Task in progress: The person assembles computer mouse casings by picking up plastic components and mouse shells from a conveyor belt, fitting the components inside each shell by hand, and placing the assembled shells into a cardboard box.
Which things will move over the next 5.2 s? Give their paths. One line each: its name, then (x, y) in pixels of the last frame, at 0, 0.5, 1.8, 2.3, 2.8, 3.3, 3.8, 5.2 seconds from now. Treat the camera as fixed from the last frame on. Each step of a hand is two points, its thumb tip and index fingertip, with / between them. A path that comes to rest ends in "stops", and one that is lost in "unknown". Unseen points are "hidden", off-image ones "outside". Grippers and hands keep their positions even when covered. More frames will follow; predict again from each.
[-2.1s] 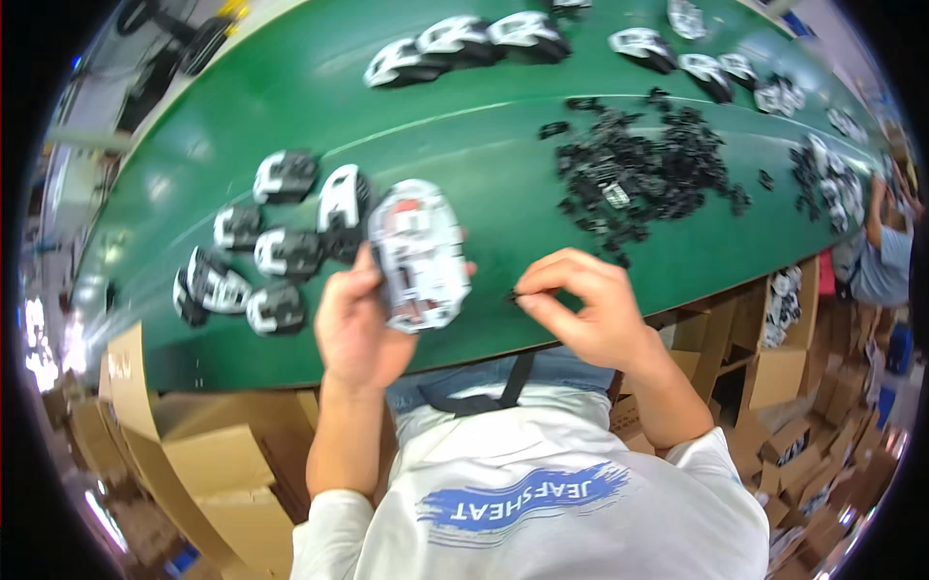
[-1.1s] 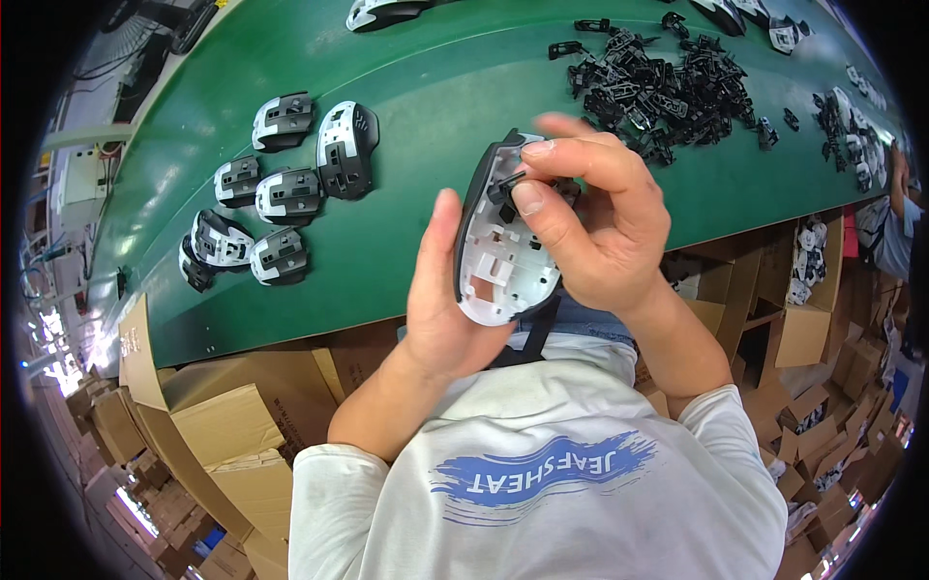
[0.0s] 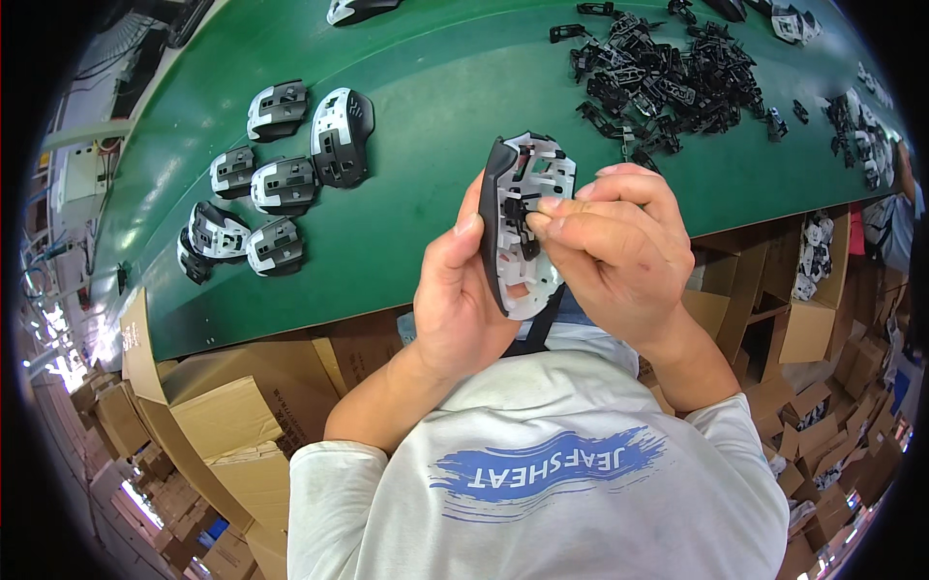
white and black mouse shell: (525, 225) (538, 222) (509, 223) (433, 264) (199, 484) hidden hidden hidden
white and black mouse shell: (361, 9) (361, 9) (361, 9) (361, 9) (361, 9) (361, 9) (265, 23) (504, 203)
small black plastic clip: (520, 223) (539, 218) (506, 220) (434, 256) hidden hidden hidden hidden
small black plastic clip: hidden hidden hidden hidden hidden hidden (669, 178) (508, 207)
left hand: (472, 221)/(521, 156) (467, 217)/(527, 152) (491, 245)/(480, 179) (426, 288)/(401, 210) (194, 485)/(189, 479) (133, 303)/(121, 286) (278, 40)/(254, 12) (447, 204)/(510, 174)
right hand: (544, 228)/(549, 223) (561, 232)/(574, 208) (528, 239)/(516, 156) (546, 258)/(546, 158) (639, 165)/(639, 144) (674, 151)/(670, 135) (664, 180)/(670, 159) (522, 201)/(528, 191)

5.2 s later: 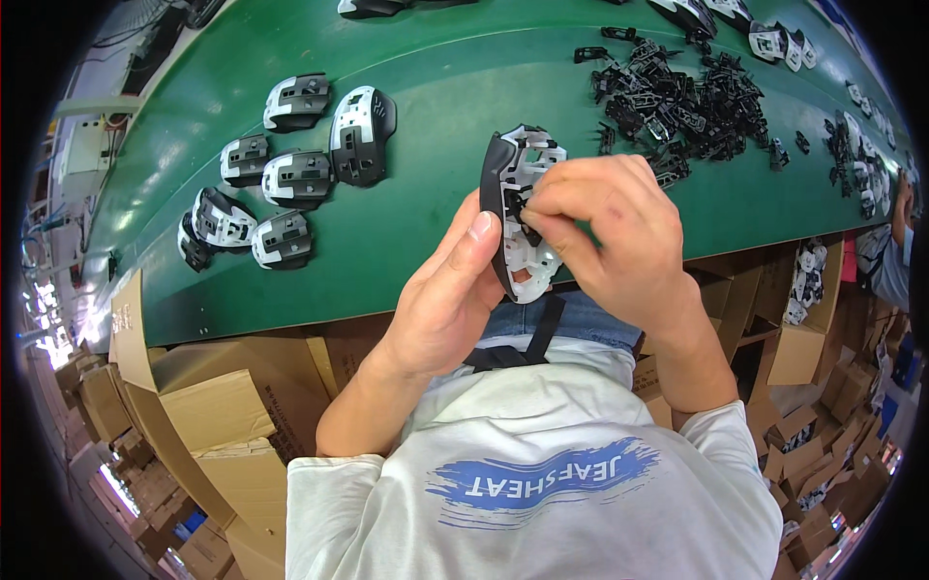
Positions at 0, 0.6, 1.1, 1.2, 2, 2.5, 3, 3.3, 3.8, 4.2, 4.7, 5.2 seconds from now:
white and black mouse shell: (523, 213) (544, 237) (534, 239) (532, 247) (497, 256) (184, 460) (155, 473) (182, 430) hidden hidden hidden hidden
white and black mouse shell: (373, 6) (373, 6) (373, 6) (373, 6) (373, 6) (373, 6) (373, 6) (373, 6) (373, 6) (250, 32) (428, 171) (478, 212)
small black plastic clip: (528, 217) (544, 230) (531, 243) (527, 249) (495, 250) hidden hidden hidden hidden hidden hidden hidden
small black plastic clip: hidden hidden hidden hidden hidden hidden (597, 134) (605, 140) (589, 162) (607, 204) (434, 137) (514, 201)
left hand: (470, 209)/(530, 186) (480, 219)/(530, 177) (514, 269)/(508, 187) (512, 272)/(506, 194) (477, 277)/(464, 212) (182, 471)/(170, 459) (146, 466)/(143, 438) (177, 436)/(178, 425) (232, 79)/(229, 42) (257, 36)/(243, 19) (324, 166)/(406, 85) (418, 195)/(486, 145)
right hand: (541, 213)/(550, 203) (573, 232)/(583, 192) (551, 266)/(551, 166) (545, 271)/(547, 168) (526, 292)/(517, 176) (602, 129)/(605, 110) (609, 139)/(611, 129) (619, 145)/(618, 133) (604, 168)/(609, 159) (615, 211)/(624, 204) (469, 155)/(479, 136) (532, 205)/(547, 204)

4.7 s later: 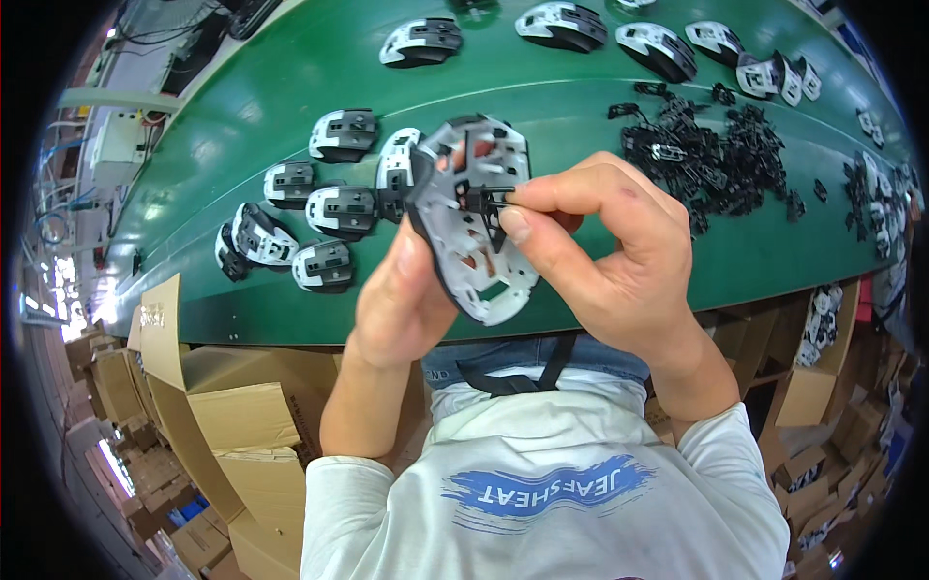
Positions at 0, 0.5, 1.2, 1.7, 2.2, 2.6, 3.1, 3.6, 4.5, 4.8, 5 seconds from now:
white and black mouse shell: (472, 217) (528, 263) (549, 298) (563, 270) (553, 267) (523, 278) (168, 462) hidden hidden hidden hidden
white and black mouse shell: (421, 42) (421, 42) (421, 42) (421, 42) (421, 42) (421, 42) (421, 42) (421, 42) (407, 78) (555, 229) (556, 242)
small black plastic clip: (488, 209) (551, 262) (546, 297) (559, 271) (547, 269) (521, 267) hidden hidden hidden hidden hidden
small black plastic clip: hidden hidden hidden hidden hidden hidden hidden hidden (631, 264) (622, 264) (564, 276)
left hand: (392, 230)/(460, 145) (466, 250)/(528, 203) (492, 275)/(551, 235) (543, 293)/(546, 239) (531, 283)/(530, 244) (493, 287)/(487, 241) (174, 462)/(168, 454) (152, 325)/(146, 308) (357, 65)/(381, 41) (500, 218)/(558, 199) (502, 243)/(562, 227)
right hand: (517, 228)/(528, 213) (566, 266)/(579, 268) (587, 291)/(592, 258) (580, 285)/(590, 219) (560, 284)/(568, 215) (555, 305)/(568, 209) (644, 197)/(640, 179) (625, 229)/(633, 209) (640, 259)/(632, 239) (627, 254)/(618, 237) (601, 291)/(587, 274)

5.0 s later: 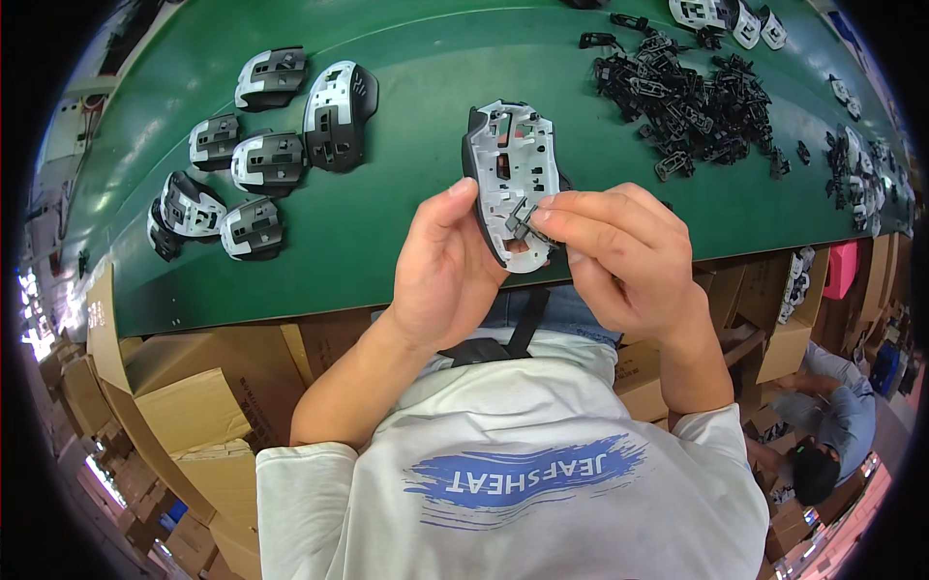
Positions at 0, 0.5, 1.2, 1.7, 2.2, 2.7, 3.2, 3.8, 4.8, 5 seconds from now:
white and black mouse shell: (512, 184) (523, 210) (525, 234) (544, 250) (548, 245) (523, 231) (542, 228) (170, 386) hidden hidden
small black plastic clip: (524, 222) (528, 226) (533, 232) (541, 244) (547, 242) (517, 231) (533, 234) hidden hidden hidden
small black plastic clip: hidden (655, 216) (655, 216) (655, 216) (655, 216) (655, 216) (655, 216) hidden (610, 191) (624, 212)
left hand: (446, 185)/(521, 163) (498, 241)/(512, 173) (485, 243)/(524, 189) (515, 256)/(543, 205) (528, 281)/(540, 210) (498, 254)/(501, 204) (511, 251)/(510, 206) (178, 408)/(156, 368) outside/(195, 7) outside
right hand: (570, 240)/(554, 219) (534, 272)/(536, 256) (558, 246)/(573, 246) (563, 249)/(572, 247) (570, 239)/(580, 180) (540, 259)/(546, 174) (544, 243)/(564, 163) (651, 227)/(652, 181) (631, 203)/(634, 177) (630, 217)/(637, 198)

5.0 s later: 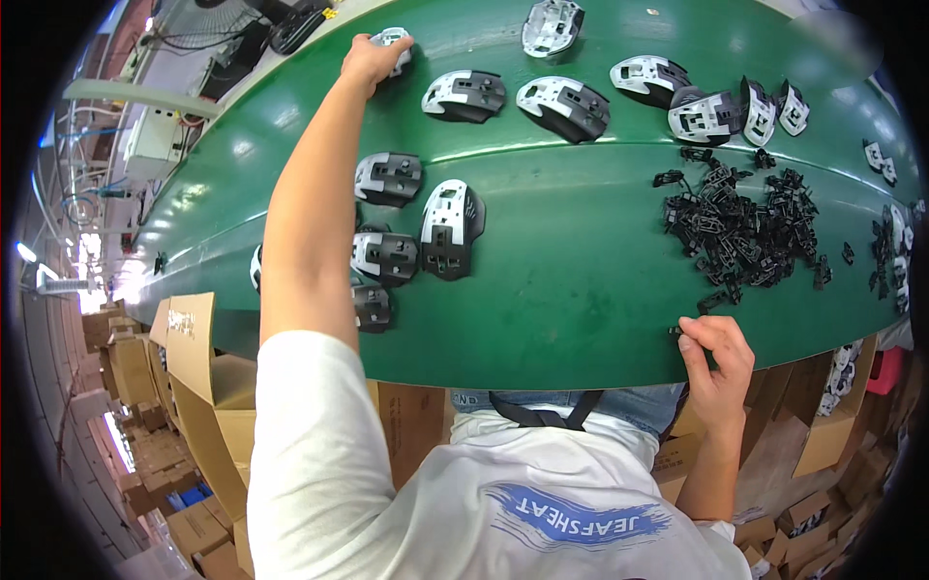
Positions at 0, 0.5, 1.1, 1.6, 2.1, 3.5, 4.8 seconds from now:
white and black mouse shell: (390, 51) (559, 208) (620, 335) (601, 359) (595, 372) (620, 389) (611, 357)
small black plastic clip: (676, 332) (590, 281) (647, 344) (612, 381) (599, 371) (614, 384) (606, 353)
left hand: (409, 40)/(367, 41) (532, 207)/(519, 157) (585, 342)/(588, 287) (557, 373)/(583, 290) (546, 372)/(583, 302) (580, 378)/(618, 334) (586, 366)/(587, 322)
right hand: (681, 337)/(687, 322) (614, 293)/(616, 270) (653, 352)/(662, 334) (625, 389)/(636, 379) (618, 363)/(632, 364) (631, 375)/(653, 324) (609, 366)/(634, 305)

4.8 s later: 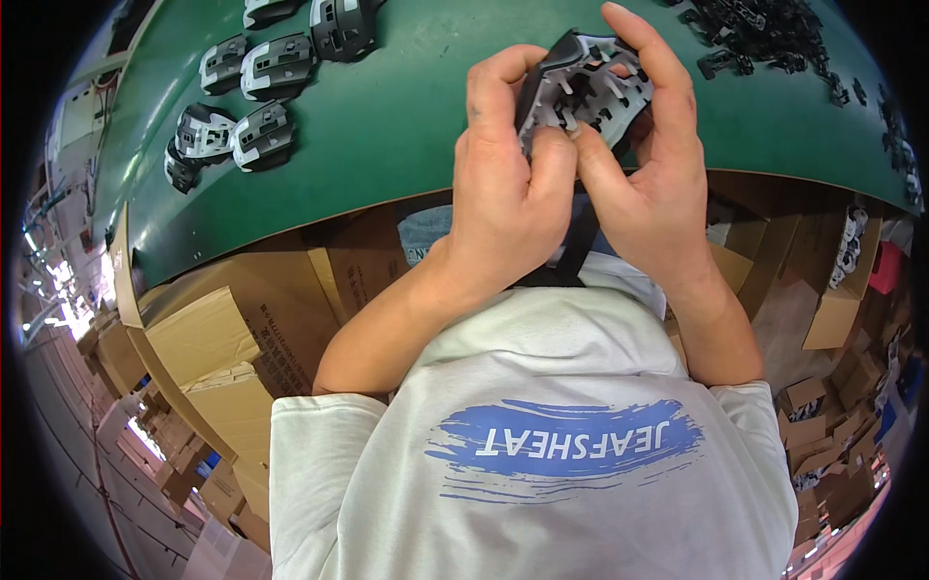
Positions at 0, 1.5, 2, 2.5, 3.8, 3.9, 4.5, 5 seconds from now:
white and black mouse shell: hidden outside outside (548, 34) (583, 88) (574, 90) (557, 81) (493, 105)
small black plastic clip: hidden (709, 92) (623, 35) outside (599, 70) (584, 76) (548, 80) (490, 88)
left hand: (550, 129)/(536, 56) outside outside outside (537, 83)/(575, 47) (562, 109)/(562, 44) (522, 108)/(521, 56) (474, 123)/(468, 73)
right hand: (586, 129)/(601, 23) (716, 98)/(721, 83) (640, 42)/(651, 15) outside (628, 71)/outside (620, 71)/outside (567, 100)/outside (518, 132)/(525, 11)

